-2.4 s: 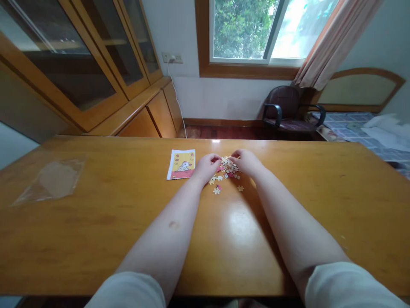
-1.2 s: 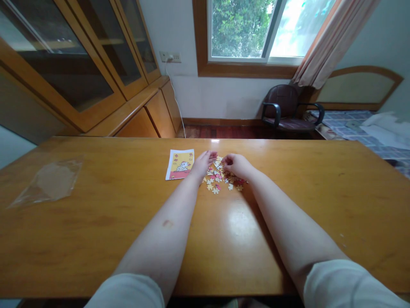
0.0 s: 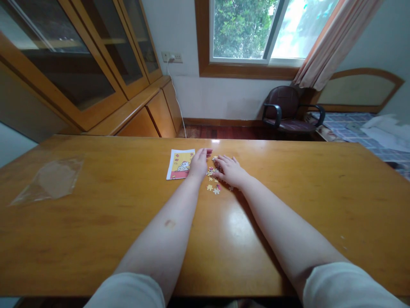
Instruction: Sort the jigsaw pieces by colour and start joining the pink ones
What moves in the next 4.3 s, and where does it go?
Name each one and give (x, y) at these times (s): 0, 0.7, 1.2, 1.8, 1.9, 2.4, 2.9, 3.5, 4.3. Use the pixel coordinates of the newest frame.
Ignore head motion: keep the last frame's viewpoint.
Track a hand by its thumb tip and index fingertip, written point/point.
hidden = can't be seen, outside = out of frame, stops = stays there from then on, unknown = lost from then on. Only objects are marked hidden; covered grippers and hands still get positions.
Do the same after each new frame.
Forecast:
pile of jigsaw pieces: (217, 179) (222, 180) stops
left hand: (205, 149)/(211, 151) (214, 168)/(220, 160) (219, 167)/(225, 162) (223, 165)/(225, 158) (222, 164)/(224, 157) (227, 166)/(230, 159) (218, 156)/(222, 154) (211, 153)/(216, 150) (229, 187)/(220, 164)
right hand: (212, 174)/(214, 160) (222, 164)/(219, 161) (220, 160)/(219, 163) (226, 154)/(225, 157) (227, 154)/(227, 157) (227, 154)/(227, 157) (234, 146)/(231, 148) (236, 176)/(234, 159) (223, 197)/(225, 165)

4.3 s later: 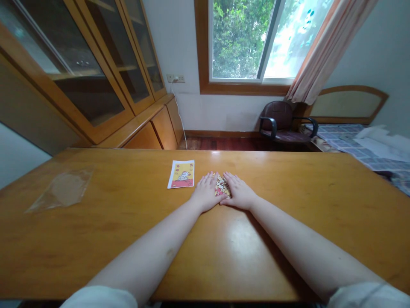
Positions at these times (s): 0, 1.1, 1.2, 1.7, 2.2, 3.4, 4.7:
left hand: (226, 196)/(217, 174) (223, 174)/(227, 167) (222, 172)/(226, 168) (219, 177)/(222, 176) (214, 200)/(204, 179) (223, 184)/(216, 170) (215, 172)/(219, 169)
right hand: (220, 205)/(222, 174) (222, 180)/(219, 172) (221, 181)/(219, 172) (238, 167)/(244, 176) (237, 202)/(248, 176) (230, 175)/(231, 171) (228, 164)/(226, 174)

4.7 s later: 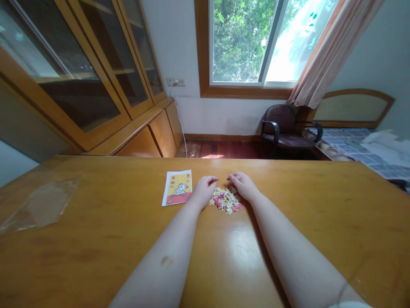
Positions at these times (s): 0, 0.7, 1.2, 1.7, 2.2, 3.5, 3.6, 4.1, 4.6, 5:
left hand: (215, 184)/(219, 180) (211, 182)/(216, 181) (216, 187)/(216, 186) (213, 184)/(214, 184) (213, 184)/(214, 184) (208, 183)/(211, 182) (208, 183)/(211, 182) (219, 190)/(226, 191) (217, 189)/(223, 186) (216, 188)/(222, 187)
right hand: (230, 175)/(227, 186) (231, 173)/(227, 181) (235, 170)/(230, 177) (234, 171)/(231, 178) (233, 173)/(232, 180) (233, 187)/(232, 185) (233, 184)/(234, 182) (234, 183)/(232, 180) (233, 181)/(232, 181) (228, 183)/(228, 187)

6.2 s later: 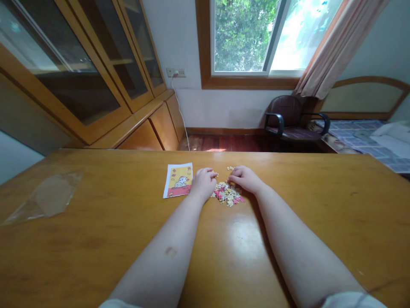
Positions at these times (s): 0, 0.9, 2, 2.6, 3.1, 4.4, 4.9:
left hand: (212, 179)/(218, 175) (214, 180)/(221, 176) (214, 182)/(220, 186) (214, 181)/(223, 185) (209, 179)/(217, 176) stops
right hand: (229, 177)/(229, 184) (226, 176)/(227, 180) (226, 178)/(225, 184) (226, 176)/(226, 183) (224, 177)/(221, 181) (227, 171)/(225, 176) (232, 166)/(231, 173)

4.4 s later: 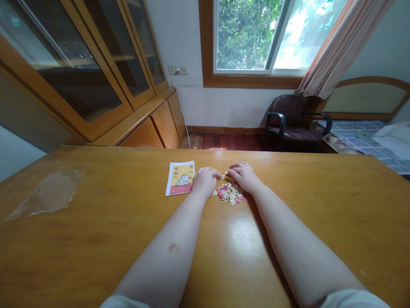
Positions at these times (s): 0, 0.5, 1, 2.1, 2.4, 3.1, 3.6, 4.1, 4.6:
left hand: (213, 178)/(221, 178) (211, 177)/(219, 177) (232, 188)/(234, 182) (232, 192)/(232, 189) (229, 183)/(230, 183) (225, 180)/(226, 179) (228, 184)/(228, 184) (225, 177)/(227, 178) (213, 176)/(216, 173)
right hand: (229, 170)/(227, 174) (234, 164)/(233, 172) (242, 159)/(238, 167) (241, 159)/(237, 168) (239, 161)/(236, 169) (236, 167)/(237, 171) (240, 166)/(241, 170) (239, 165)/(239, 170) (232, 170)/(233, 174)

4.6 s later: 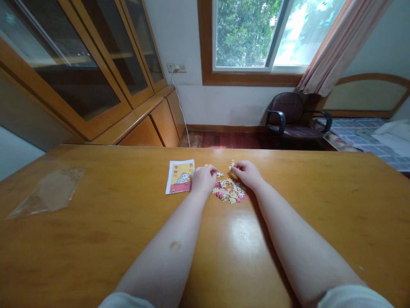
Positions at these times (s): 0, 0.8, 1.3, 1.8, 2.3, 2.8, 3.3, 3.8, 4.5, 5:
left hand: (213, 174)/(216, 172) (229, 184)/(231, 177) (222, 174)/(222, 171) (220, 174)/(222, 173) (225, 181)/(227, 178) (218, 173)/(219, 175) (212, 174)/(218, 175) (219, 177)/(224, 179) (220, 178)/(226, 177) (224, 183)/(227, 177)
right hand: (232, 168)/(233, 172) (232, 166)/(233, 173) (231, 168)/(232, 173) (228, 181)/(231, 179) (231, 170)/(234, 175) (229, 172)/(232, 179) (229, 170)/(230, 179) (228, 170)/(230, 179) (231, 166)/(233, 175) (229, 169)/(231, 178)

